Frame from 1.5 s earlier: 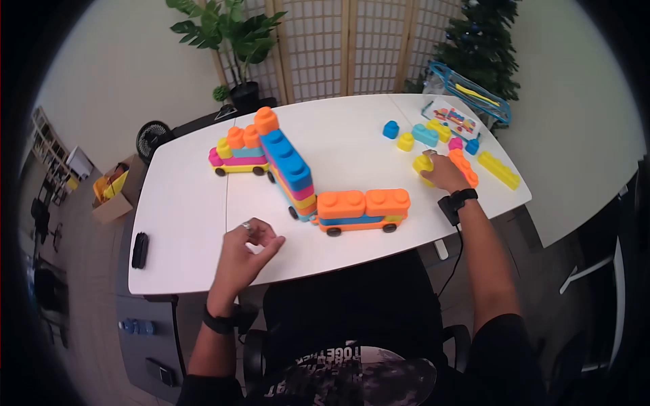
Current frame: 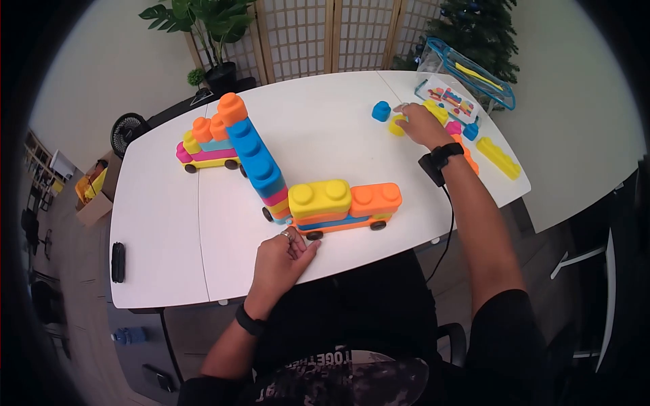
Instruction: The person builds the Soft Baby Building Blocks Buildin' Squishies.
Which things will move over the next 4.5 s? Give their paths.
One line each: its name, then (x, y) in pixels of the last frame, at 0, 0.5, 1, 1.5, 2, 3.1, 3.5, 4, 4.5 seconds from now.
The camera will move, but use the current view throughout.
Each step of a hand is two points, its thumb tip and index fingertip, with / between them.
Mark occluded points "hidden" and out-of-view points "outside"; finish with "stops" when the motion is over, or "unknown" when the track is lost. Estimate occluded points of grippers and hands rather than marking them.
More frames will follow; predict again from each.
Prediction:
yellow one-stud block: (398, 125) (372, 181) (367, 193) (367, 200) stops
blue one-stud block: (381, 112) (381, 112) (381, 112) (381, 112) (381, 112) (394, 194) (395, 202) stops
left hand: (317, 246)/(300, 250) (310, 243)/(287, 227) (311, 242)/(282, 213) (311, 240)/(290, 223) (316, 244)/(293, 257) (314, 244)/(289, 215) (316, 242)/(289, 219) (314, 241)/(290, 224) (315, 241)/(293, 227)
right hand: (398, 120)/(397, 114) (383, 174)/(376, 161) (372, 196)/(368, 186) (388, 209)/(388, 173) (405, 134)/(406, 116) (399, 213)/(392, 182) (400, 214)/(410, 157) (482, 175)/(485, 169) (500, 174)/(506, 156)

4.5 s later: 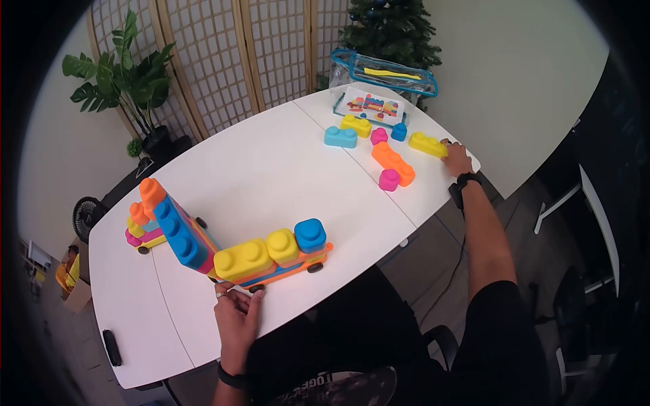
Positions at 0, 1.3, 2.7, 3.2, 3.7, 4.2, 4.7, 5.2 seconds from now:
yellow two-stud block: (242, 260) (242, 260) (242, 260) (242, 260) (242, 260) (242, 260) (242, 260) (263, 247)
yellow one-stud block: (282, 246) (282, 246) (282, 246) (282, 246) (282, 246) (282, 246) (282, 246) (303, 241)
long yellow four-stud block: (434, 147) (246, 246) (263, 253) (263, 253) (263, 253) (263, 253) (263, 253) (281, 239)
light blue two-stud block: (340, 137) hidden (335, 137) (259, 222) (249, 234) (263, 229) (263, 229) (284, 209)
pink one-stud block: (389, 180) (389, 180) (389, 180) (389, 180) (389, 180) (387, 181) (314, 227) (335, 208)
left hand: (260, 293)/(236, 285) (257, 290)/(231, 271) (256, 293)/(234, 276) (256, 289)/(234, 271) (256, 289)/(234, 272) (256, 288)/(236, 273) (257, 287)/(232, 268) (267, 278)/(244, 254)
right hand: (442, 160)/(443, 140) (296, 243)/(253, 226) (342, 143)/(339, 135) (265, 239)/(255, 203) (272, 259)/(237, 215) (390, 183)/(386, 172) (322, 237)/(303, 205) (318, 244)/(326, 183)

